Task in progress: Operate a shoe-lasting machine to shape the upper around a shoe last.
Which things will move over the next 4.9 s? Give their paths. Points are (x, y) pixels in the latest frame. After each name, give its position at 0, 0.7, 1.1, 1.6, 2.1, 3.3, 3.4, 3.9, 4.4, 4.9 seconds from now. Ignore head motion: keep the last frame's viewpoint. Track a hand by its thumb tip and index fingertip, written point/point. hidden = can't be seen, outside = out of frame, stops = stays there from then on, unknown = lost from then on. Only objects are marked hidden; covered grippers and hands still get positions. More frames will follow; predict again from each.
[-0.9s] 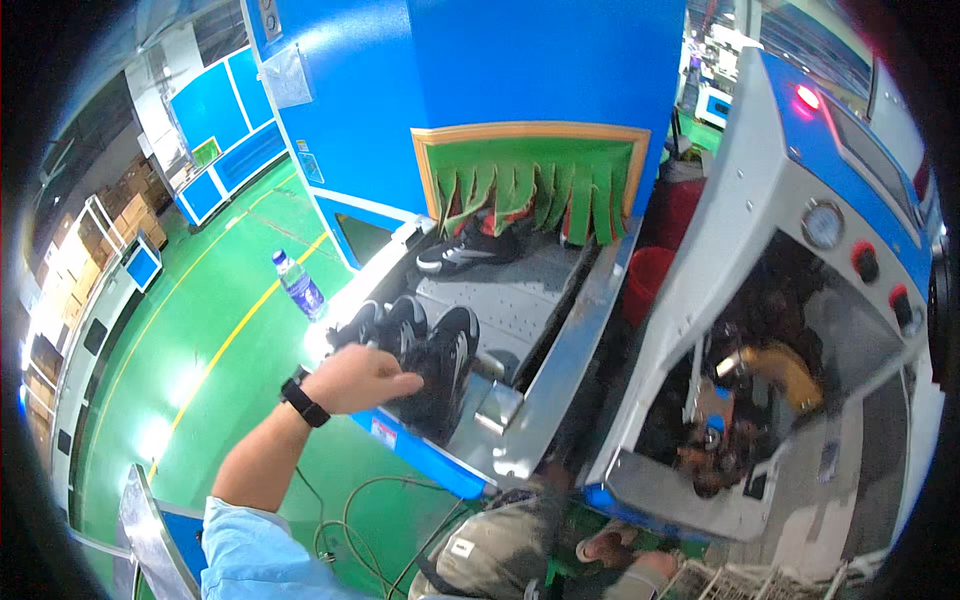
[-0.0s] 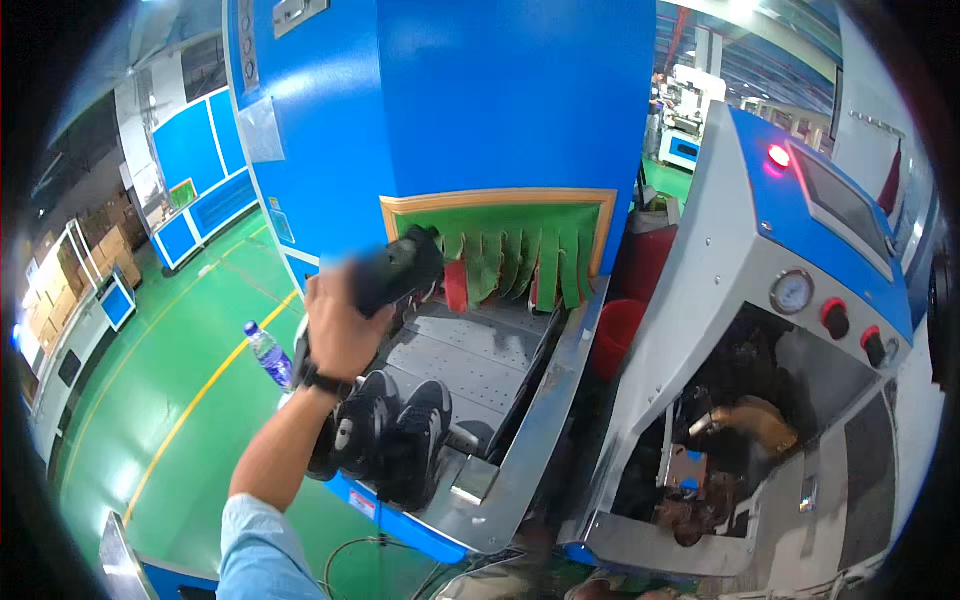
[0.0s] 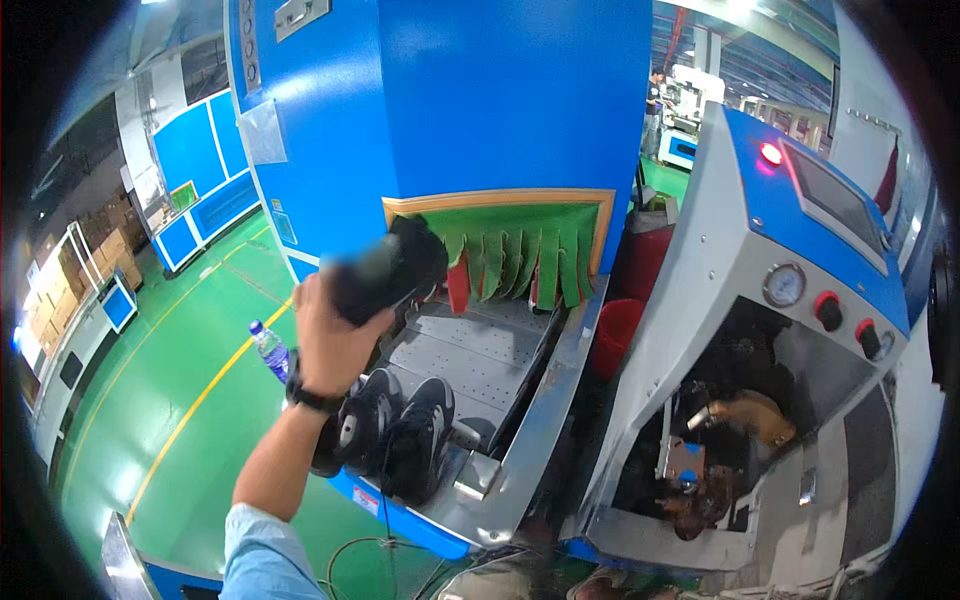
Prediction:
black sneaker with white markings: (386, 270) outside (764, 542) (762, 484) (771, 468) outside outside outside (483, 531) (421, 472)
black sneaker with white markings: (417, 438) (417, 438) (417, 438) (417, 438) (417, 438) hidden hidden hidden hidden (455, 452)
green plastic shoe last: hidden (595, 599) hidden hidden hidden outside hidden hidden hidden hidden
left hand: (377, 320)/(351, 266) outside (652, 598)/outside (659, 533)/(660, 544) (674, 573)/(671, 587) outside outside outside (407, 539)/(423, 508) (403, 517)/(383, 494)
right hand: outside outside (773, 544)/(820, 478) (750, 451)/(775, 387) (767, 452)/(810, 388) unknown

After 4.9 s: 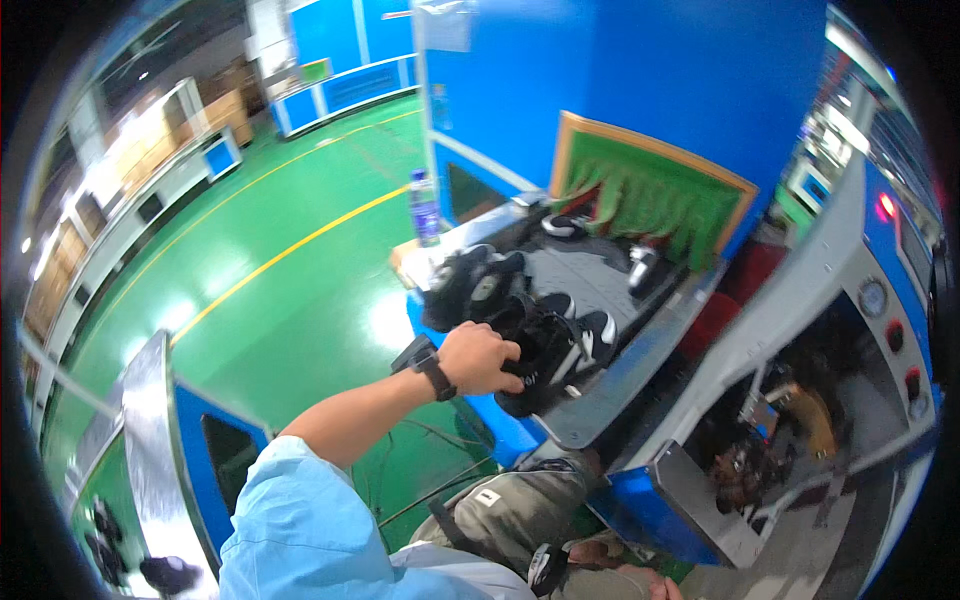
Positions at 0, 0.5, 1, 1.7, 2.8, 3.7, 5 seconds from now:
black sneaker with white markings: (540, 357) (178, 470) hidden hidden hidden hidden hidden
black sneaker with white markings: (585, 345) (178, 430) hidden hidden hidden hidden hidden
black sneaker with white markings: (645, 267) (645, 267) (645, 267) (643, 260) (683, 588) (800, 483) (621, 562)
green plastic shoe last: hidden hidden hidden hidden (704, 536) hidden (793, 480)
left hand: (516, 388)/(502, 362) (175, 494)/(159, 485) (242, 304)/(246, 308) (635, 267)/(622, 253) (647, 556)/(635, 563) (616, 550)/(604, 561) (631, 555)/(613, 549)
right hand: (664, 587)/(670, 579) (614, 523)/(616, 513) (615, 547)/(618, 539) (573, 592)/(588, 577) outside/(737, 559) (805, 442)/(839, 417) (805, 494)/(799, 472)

